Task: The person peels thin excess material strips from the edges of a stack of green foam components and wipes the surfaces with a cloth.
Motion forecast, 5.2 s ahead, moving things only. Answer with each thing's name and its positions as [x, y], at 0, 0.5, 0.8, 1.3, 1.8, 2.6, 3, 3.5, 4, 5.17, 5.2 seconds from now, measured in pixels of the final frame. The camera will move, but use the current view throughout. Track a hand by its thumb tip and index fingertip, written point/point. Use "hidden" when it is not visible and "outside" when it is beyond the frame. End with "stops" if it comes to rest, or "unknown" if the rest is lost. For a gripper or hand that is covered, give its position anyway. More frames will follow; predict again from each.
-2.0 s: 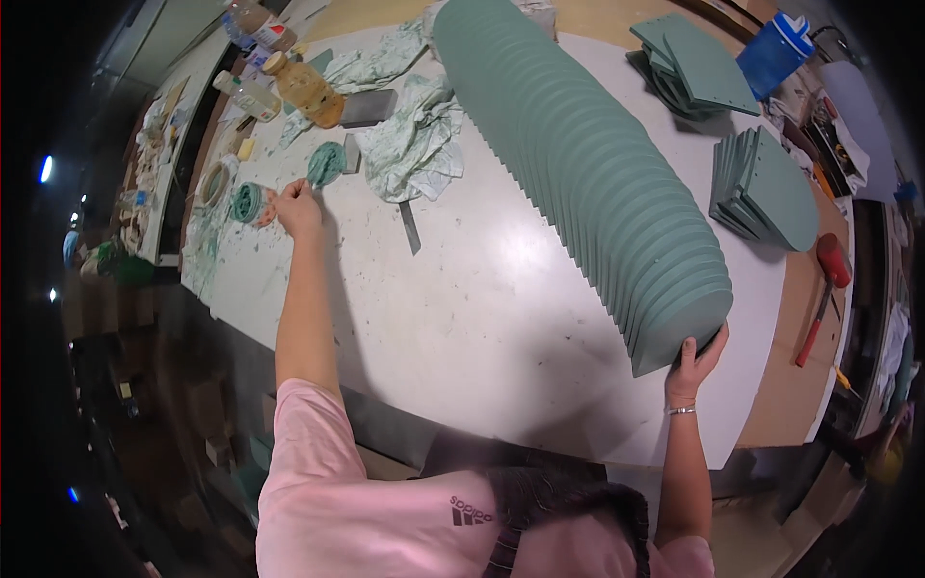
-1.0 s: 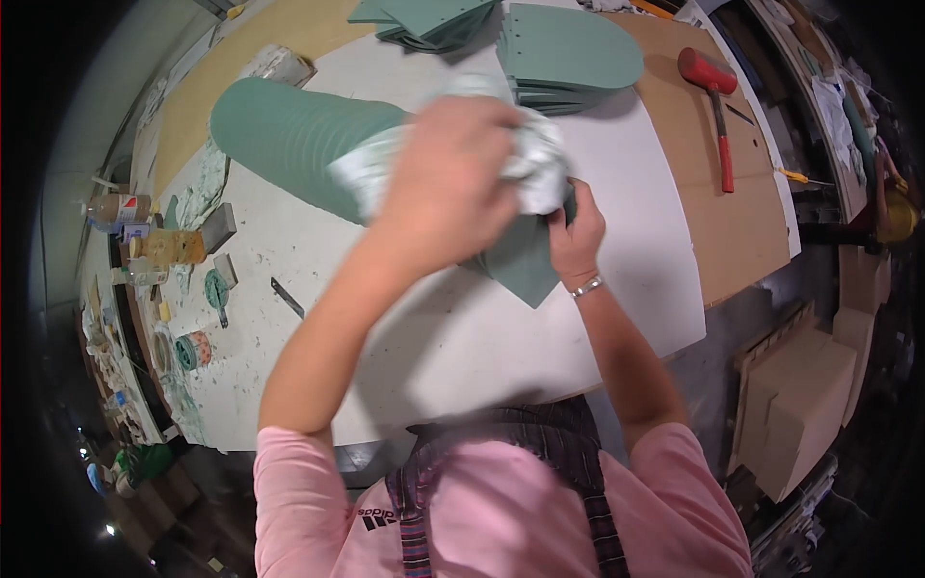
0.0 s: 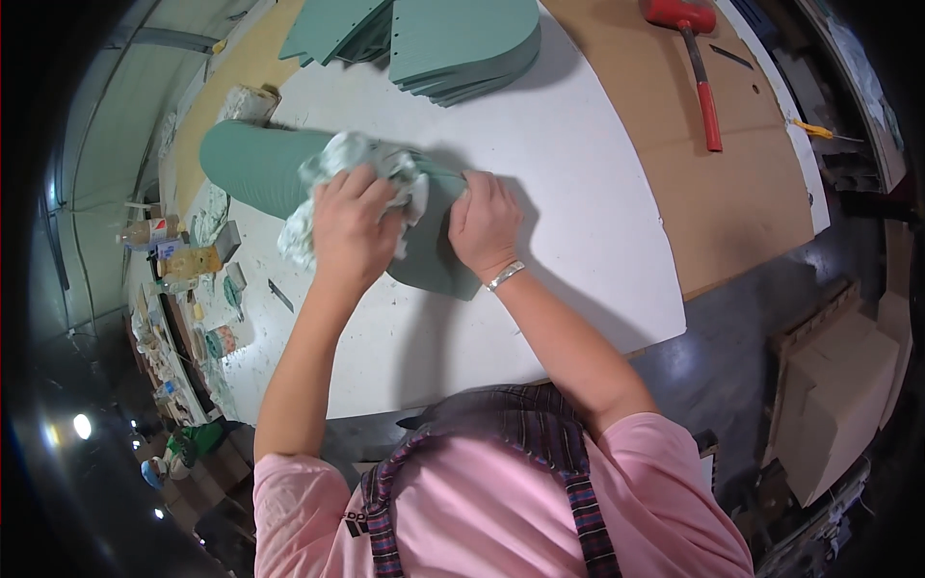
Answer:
stained white cloth: [354, 185] [348, 271] [369, 180] [338, 197] [326, 244] [338, 169] [341, 166] [321, 189] [351, 262] [343, 257] [350, 270]
long stack of green arched panels: [296, 176] [339, 197] [298, 193] [320, 162] [344, 187] [280, 189] [274, 188] [340, 191] [323, 190] stops
left hand: [401, 208]/[405, 196] [368, 268]/[359, 258] [402, 210]/[405, 185] [354, 212]/[346, 202] [336, 240]/[325, 233] [365, 181]/[361, 165] [348, 154]/[337, 142] [329, 196]/[317, 183] [329, 248]/[318, 239] [328, 246]/[319, 240] [323, 250]/[314, 246]
right hand: [464, 194]/[468, 175] [458, 199]/[462, 177] [460, 199]/[460, 179] [450, 203]/[454, 185] [450, 199]/[457, 182] [411, 188]/[423, 160] [414, 186]/[426, 157] stops

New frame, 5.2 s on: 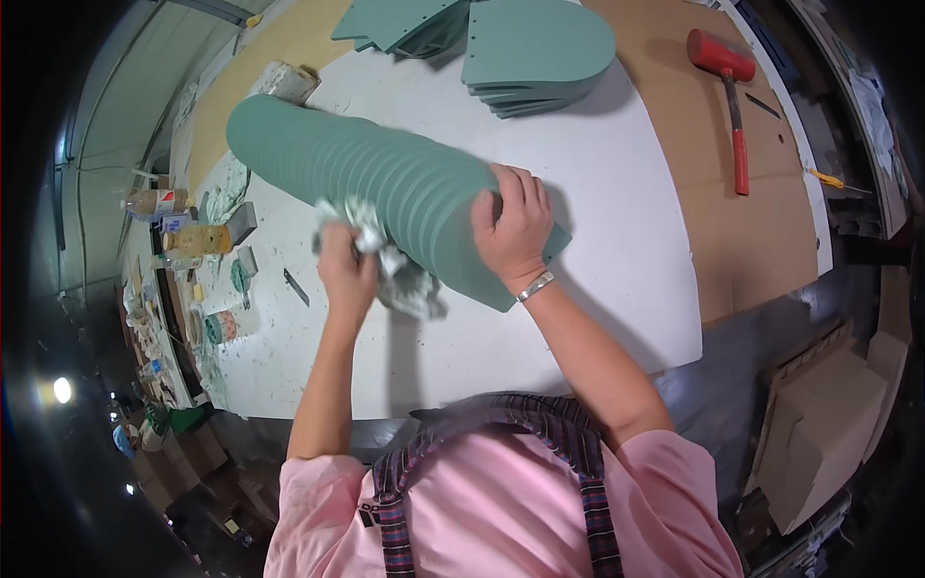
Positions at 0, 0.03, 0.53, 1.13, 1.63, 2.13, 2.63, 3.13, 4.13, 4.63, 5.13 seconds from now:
stained white cloth: [376, 253] [381, 267] [346, 225] [374, 194] [366, 204] [332, 156] [326, 165] [351, 211] [379, 243] [348, 134] [338, 201]
long stack of green arched panels: [383, 181] [380, 181] [377, 181] [402, 173] [377, 171] [389, 196] [380, 177] [370, 174] [365, 179] [398, 196] [381, 167]
left hand: [369, 239]/[362, 232] [363, 243]/[354, 237] [354, 211]/[344, 207] [371, 210]/[364, 205] [377, 227]/[361, 197] [351, 172]/[349, 152] [336, 188]/[334, 170] [365, 234]/[360, 208] [376, 270]/[381, 242] [357, 167]/[368, 140] [328, 190]/[313, 167]
right hand: [483, 192]/[497, 166] [481, 192]/[494, 165] [484, 192]/[494, 166] [492, 191]/[501, 165] [492, 191]/[498, 164] [399, 177]/[413, 136] [393, 182]/[412, 140] [400, 177]/[415, 136] [418, 180]/[448, 122] [399, 199]/[431, 143] [400, 197]/[433, 145]

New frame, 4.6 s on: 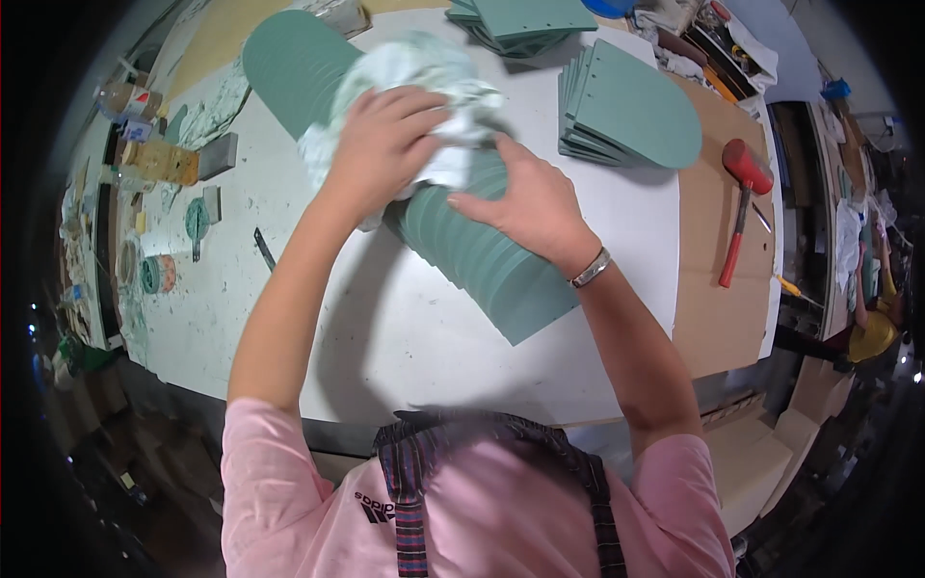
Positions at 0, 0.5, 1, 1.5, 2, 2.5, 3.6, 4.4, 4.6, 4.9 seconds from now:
stained white cloth: [405, 101] [364, 173] [327, 147] [340, 219] [409, 287] [419, 305] stops
putty blade with green paste: [197, 236] [197, 236] [197, 236] [197, 236] [197, 236] [197, 238] [301, 149] [321, 149] [330, 141] [331, 138]
long stack of green arched panels: [441, 195] [434, 155] [405, 147] [383, 136] [391, 151] [408, 144] [411, 149] [407, 158] stops
left hand: [412, 147]/[440, 123] [370, 159]/[363, 125] [338, 135]/[334, 97] [355, 209]/[342, 185] [455, 322]/[449, 297] [206, 263]/[205, 258] [276, 167]/[278, 159] [302, 153]/[293, 163] [309, 146]/[299, 154] [310, 143]/[302, 151]
right hand: [458, 205]/[501, 154] [462, 204]/[505, 159] [420, 172]/[470, 89] [396, 167]/[440, 83] [395, 146]/[434, 74] [589, 225]/[601, 185] [590, 265]/[594, 241] [579, 288]/[593, 254] stops

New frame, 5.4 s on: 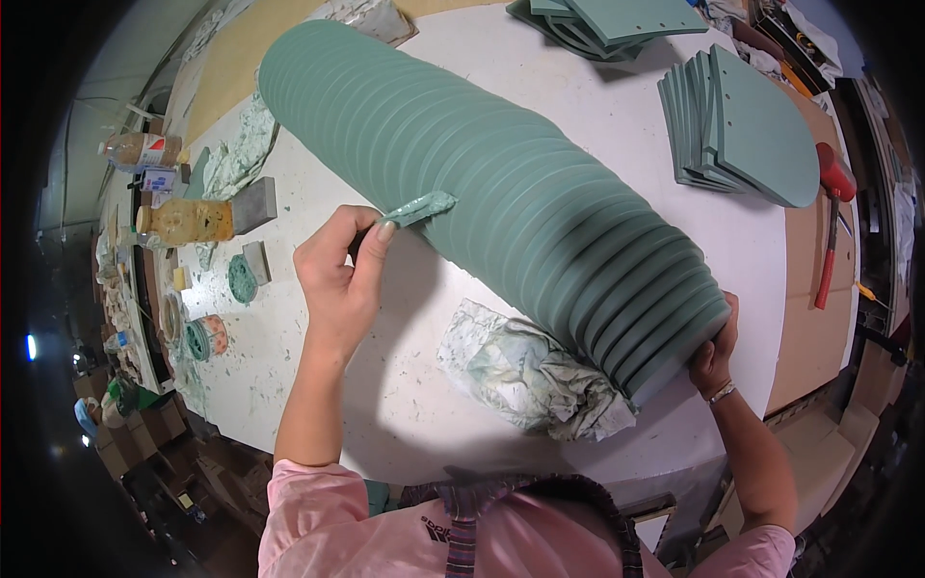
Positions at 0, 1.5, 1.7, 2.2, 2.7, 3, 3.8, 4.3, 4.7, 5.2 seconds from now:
putty blade with green paste: [413, 212] [368, 156] [367, 149] [368, 159] [366, 154] [365, 160] [390, 117] [398, 110] [395, 121] [390, 125]
long stack of green arched panels: [499, 195] [488, 178] [490, 176] [489, 178] [489, 179] [490, 179] [490, 186] stops
left hand: [387, 223]/[378, 234] [339, 167]/[337, 182] [340, 163]/[338, 178] [339, 172]/[338, 184] [340, 168]/[337, 180] [337, 172]/[331, 182] [358, 123]/[347, 133] [364, 114]/[354, 126] [361, 127]/[351, 134] [356, 133]/[348, 133]

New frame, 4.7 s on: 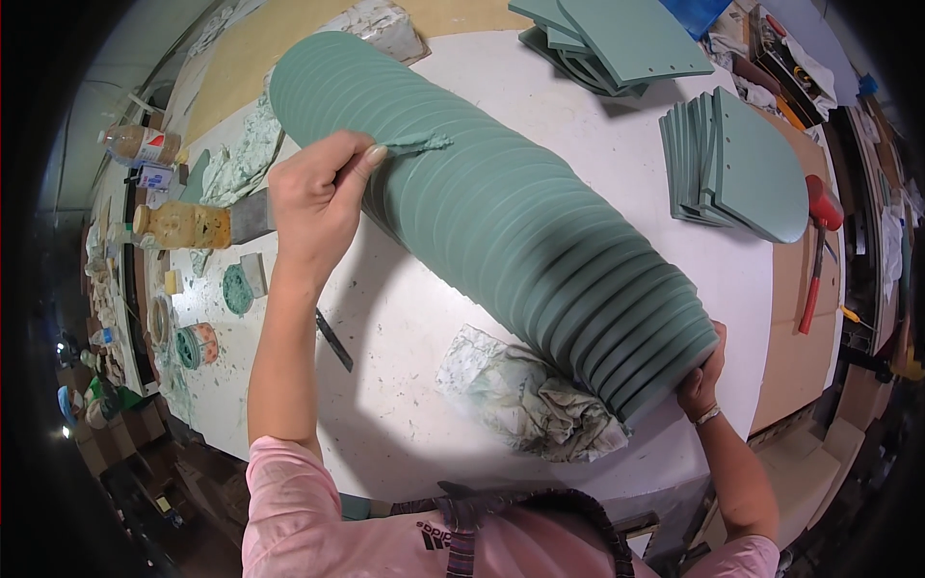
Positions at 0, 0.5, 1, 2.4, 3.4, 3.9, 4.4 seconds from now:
putty blade with green paste: [410, 146] [405, 150] [438, 131] [377, 202] [350, 186] [353, 172] [371, 147]
left hand: [376, 149]/[365, 155] [371, 156]/[363, 155] [393, 135]/[391, 129] [345, 217]/[345, 224] [329, 205]/[331, 211] [329, 189]/[329, 197] [345, 160]/[340, 169]

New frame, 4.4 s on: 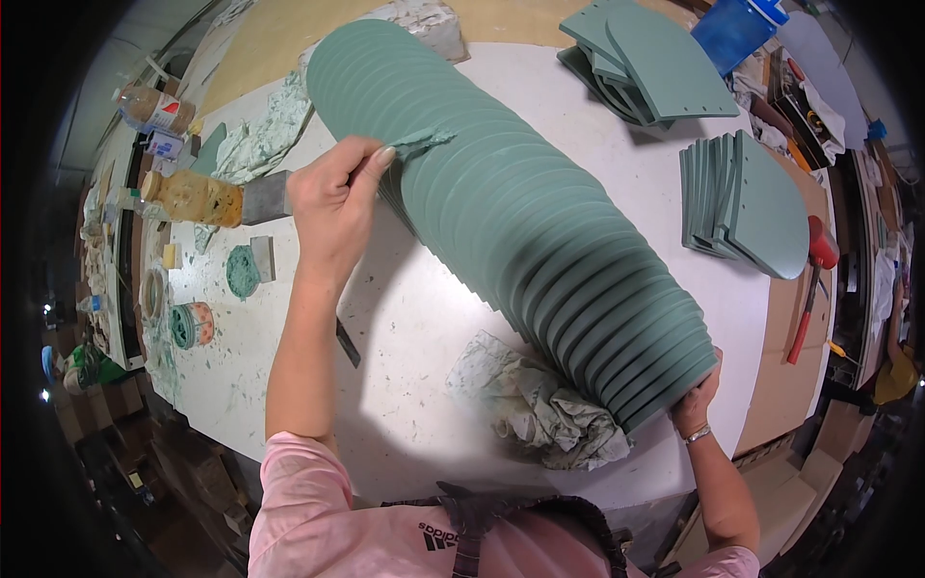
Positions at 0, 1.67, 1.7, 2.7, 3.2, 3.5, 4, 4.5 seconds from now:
putty blade with green paste: [415, 143] [452, 115] [452, 116] [441, 115] [428, 126] [375, 137] [374, 184] [377, 185]
left hand: [387, 153]/[379, 160] [424, 115]/[411, 121] [425, 116]/[412, 121] [414, 111]/[401, 121] [398, 124]/[387, 134] [344, 153]/[345, 166] [350, 198]/[352, 209] [350, 198]/[352, 205]

